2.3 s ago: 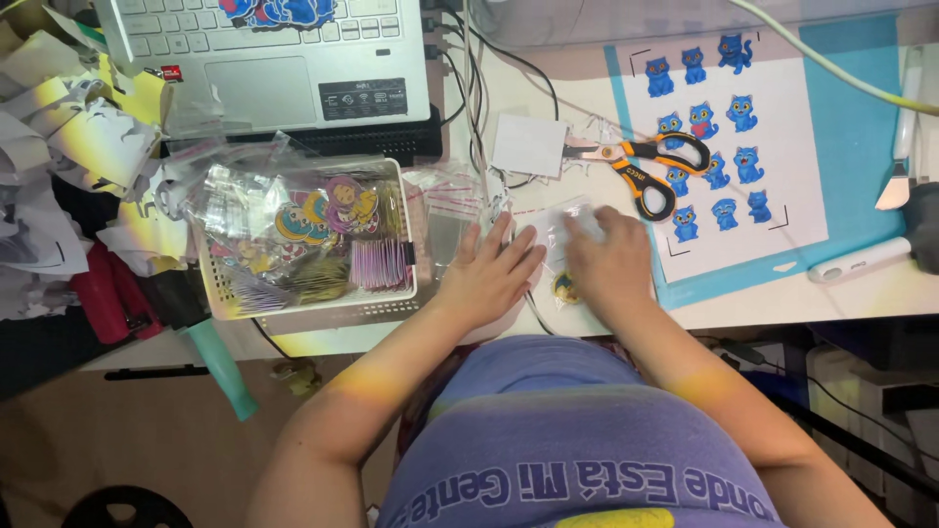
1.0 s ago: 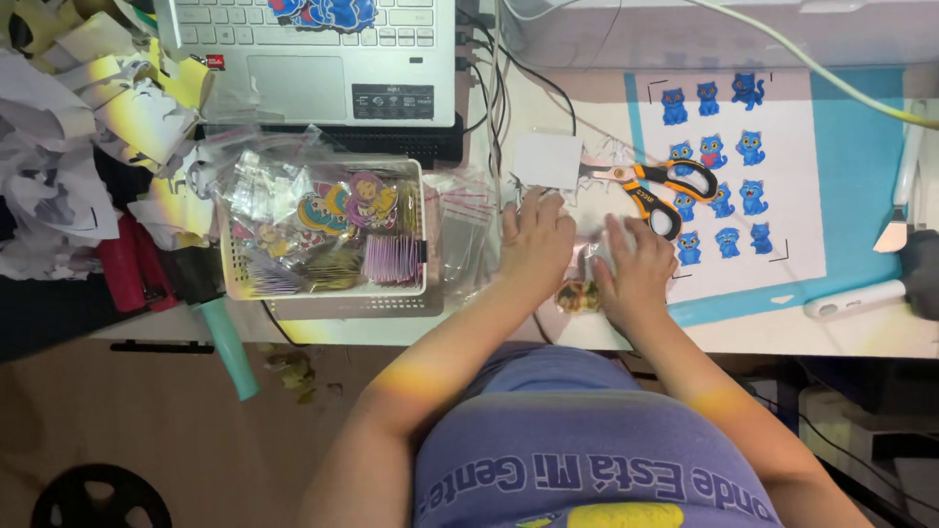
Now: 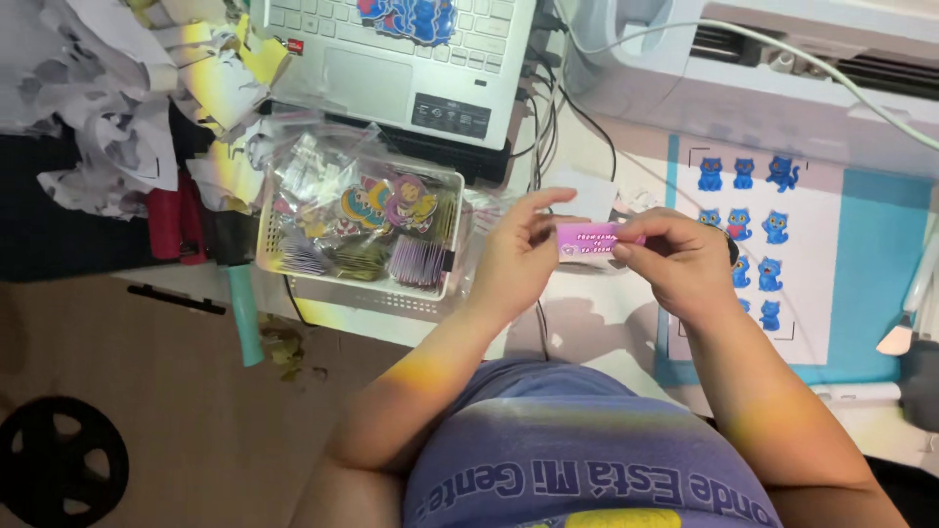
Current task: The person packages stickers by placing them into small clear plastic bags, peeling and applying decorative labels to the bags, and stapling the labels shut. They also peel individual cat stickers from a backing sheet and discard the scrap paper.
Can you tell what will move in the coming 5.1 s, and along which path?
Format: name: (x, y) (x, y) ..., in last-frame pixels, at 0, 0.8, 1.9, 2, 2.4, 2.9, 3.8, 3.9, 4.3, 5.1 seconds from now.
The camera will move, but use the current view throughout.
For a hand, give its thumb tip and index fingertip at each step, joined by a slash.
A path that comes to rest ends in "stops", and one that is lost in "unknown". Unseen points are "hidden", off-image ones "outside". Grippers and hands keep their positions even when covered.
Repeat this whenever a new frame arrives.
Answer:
clear sticker bag with pink label: (594, 246) (570, 224) (575, 241) (574, 231) (597, 213) (585, 228) (590, 253) (589, 255) (591, 255) (596, 252)
pink stapler: (175, 220) (175, 220) (340, 204) (474, 187) (649, 215) (697, 186) (648, 183) (646, 184) (648, 187) (662, 192)
left hand: (568, 227)/(576, 200) (562, 191)/(570, 204) (341, 244)/(311, 219) (473, 222)/(444, 191) (626, 245)/(591, 184) (587, 204)/(582, 206) (596, 222)/(593, 225) (597, 223)/(595, 226) (596, 222)/(594, 222) (593, 207)/(586, 215)
right hand: (612, 252)/(620, 231) (588, 196)/(586, 211) (610, 226)/(604, 214) (615, 227)/(595, 218) (646, 206)/(636, 196) (714, 172)/(678, 165) (660, 147)/(640, 156) (657, 148)/(635, 160) (657, 147)/(635, 163) (666, 163)/(654, 165)

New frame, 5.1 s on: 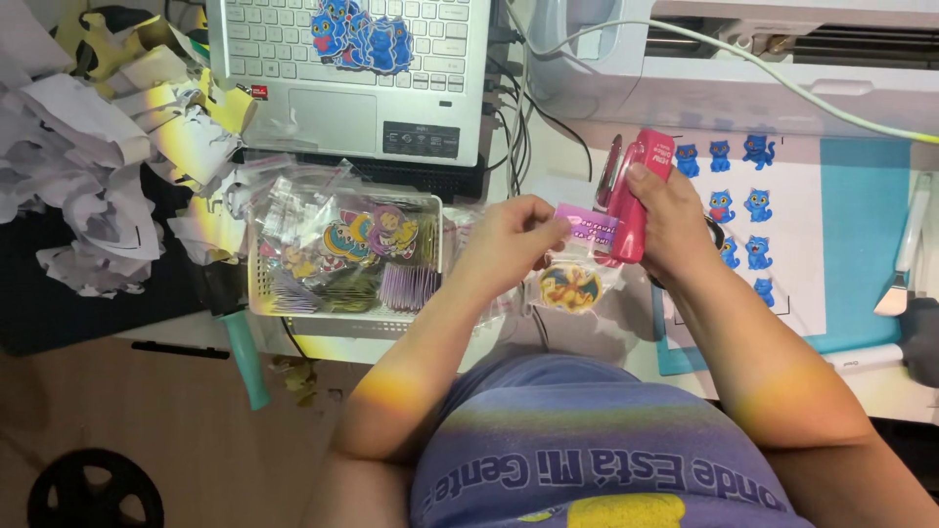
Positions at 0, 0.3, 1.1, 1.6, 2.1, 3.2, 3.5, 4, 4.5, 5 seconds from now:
clear sticker bag with pink label: (575, 265) (581, 243) (580, 240) (592, 256) (592, 265) (563, 273) (510, 261) (517, 280) (506, 300) (371, 251)
pink stapler: (634, 195) (633, 197) (647, 184) (629, 181) (623, 186) (620, 196) (575, 283) (569, 316) (569, 316) (578, 268)
left hand: (566, 223)/(561, 230) (614, 263)/(551, 186) (556, 222)/(557, 216) (570, 235)/(569, 233) (570, 241)/(568, 239) (543, 272)/(535, 245) (483, 261)/(474, 236) (506, 286)/(499, 260) (472, 276)/(481, 288) (346, 223)/(331, 215)
right hand: (633, 168)/(624, 169) (623, 173)/(622, 165) (647, 148)/(641, 153) (634, 168)/(623, 167) (629, 170)/(615, 169) (602, 194)/(616, 173) (562, 291)/(577, 255) (535, 270)/(530, 272) (535, 274)/(533, 276) (570, 294)/(598, 247)

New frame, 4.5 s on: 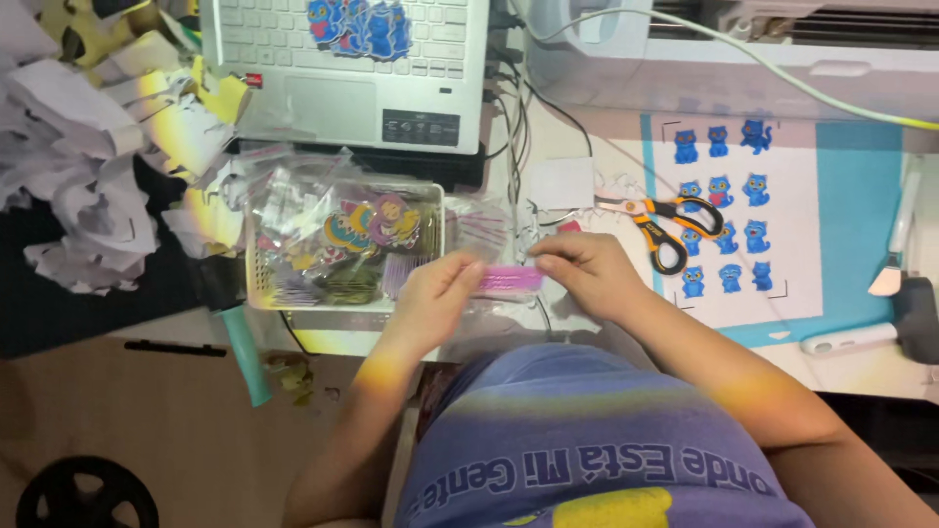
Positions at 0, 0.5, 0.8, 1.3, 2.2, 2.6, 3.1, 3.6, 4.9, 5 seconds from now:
clear sticker bag with pink label: (508, 287) (369, 242) (366, 232) (362, 245) stops
pink stapler: (569, 230) (580, 253) (550, 243) (550, 233) (542, 262) stops
orange and black scissors: (660, 220) (660, 220) (660, 220) (672, 207) (594, 269) stops
white cat sticker sheet: (737, 216) (737, 216) (737, 216) (737, 216) (751, 219) (714, 224) stops
blue cutting mat: (773, 227) (773, 227) (773, 227) (773, 227) (780, 234) (750, 236) stops
left hand: (477, 261)/(485, 273) (346, 212)/(330, 203) (401, 223)/(394, 218) (596, 296)/(599, 285) (629, 376)/(661, 348) (635, 353)/(632, 354) (623, 366)/(610, 364) (617, 382)/(609, 375) (622, 333)/(635, 299) (622, 335)/(638, 295)
right hand: (539, 259)/(537, 260) (572, 280)/(599, 233) (542, 271)/(562, 236) (622, 228)/(628, 201) (687, 307)/(685, 285) (619, 292)/(611, 265) (853, 306)/(850, 282) unknown

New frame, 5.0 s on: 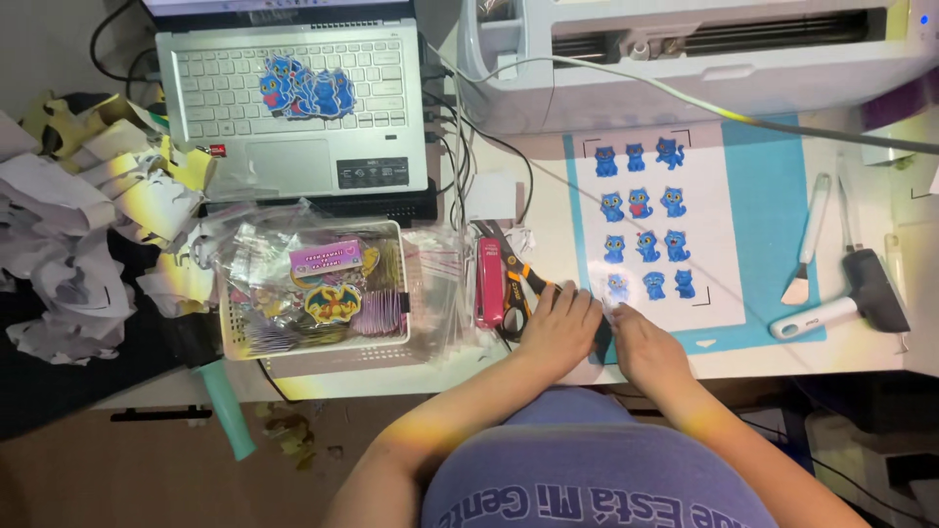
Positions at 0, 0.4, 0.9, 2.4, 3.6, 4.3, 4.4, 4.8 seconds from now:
white cat sticker sheet: (659, 229) (651, 231) (639, 243) (633, 228) (640, 211) (641, 225) (657, 235) (645, 260)
blue cutting mat: (690, 235) (683, 239) (674, 246) (662, 251) (675, 248) (666, 248) stops
left hand: (591, 341)/(596, 299) (592, 345)/(622, 298) (611, 330)/(622, 328) (655, 320)/(648, 324) (623, 296)/(622, 294) (604, 300)/(601, 305) (622, 330)/(625, 330) (627, 302)/(617, 279)
right hand: (616, 329)/(619, 323) (631, 325)/(636, 322) (607, 366)/(676, 318) (606, 363)/(645, 317) (615, 315)/(636, 269) (648, 275)/(661, 259) (698, 229)/(709, 243) (677, 192)/(689, 184)

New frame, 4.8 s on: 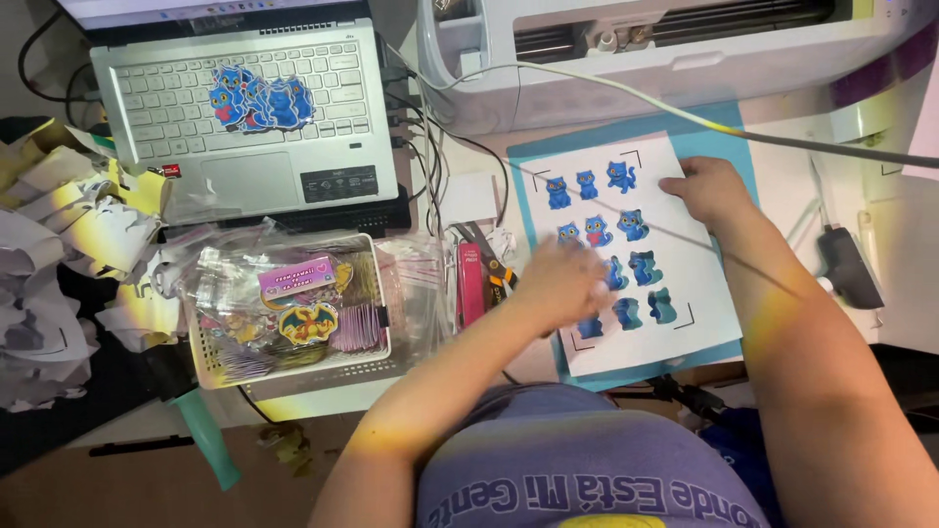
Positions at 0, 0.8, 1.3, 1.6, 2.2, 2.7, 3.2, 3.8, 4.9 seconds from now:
white cat sticker sheet: (628, 252) (614, 266) (620, 271) (629, 271) (702, 312) (658, 305) (633, 371) (596, 299) (512, 259)
left hand: (611, 303)/(600, 279) (564, 270)/(566, 224) (562, 270)/(564, 225) (564, 276)/(542, 219) (574, 301)/(619, 291) (521, 249)/(582, 289) (603, 349)/(624, 333) (627, 352)/(592, 221) (549, 253)/(543, 237)
right hand: (656, 184)/(667, 174) (648, 245)/(646, 239) (670, 280)/(656, 271) (684, 269)/(682, 267) (777, 275)/(761, 284) (756, 320)/(737, 307) (697, 413)/(654, 251) (621, 305)/(610, 252) (549, 284)/(527, 232)

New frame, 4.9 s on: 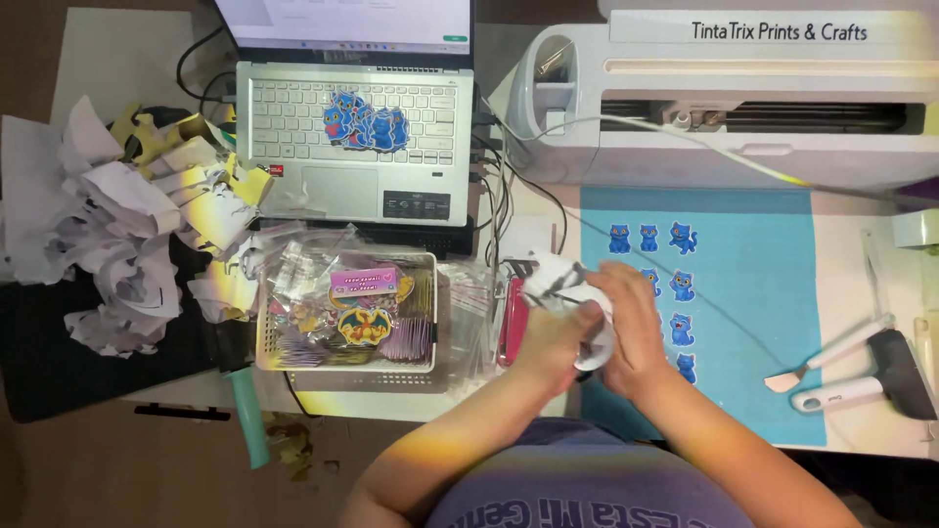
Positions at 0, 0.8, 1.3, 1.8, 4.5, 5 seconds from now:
white cat sticker sheet: (569, 301) (401, 247) (141, 271) (176, 259) hidden hidden
long white cable: (697, 145) (697, 145) (697, 145) (697, 145) (697, 145) (735, 102)
left hand: (604, 302)/(598, 286) (440, 243)/(410, 240) (217, 246)/(149, 245) (227, 280)/(184, 263) (600, 378)/(597, 372) (579, 366)/(574, 368)
right hand: (605, 329)/(590, 279) (572, 362)/(590, 297) unknown

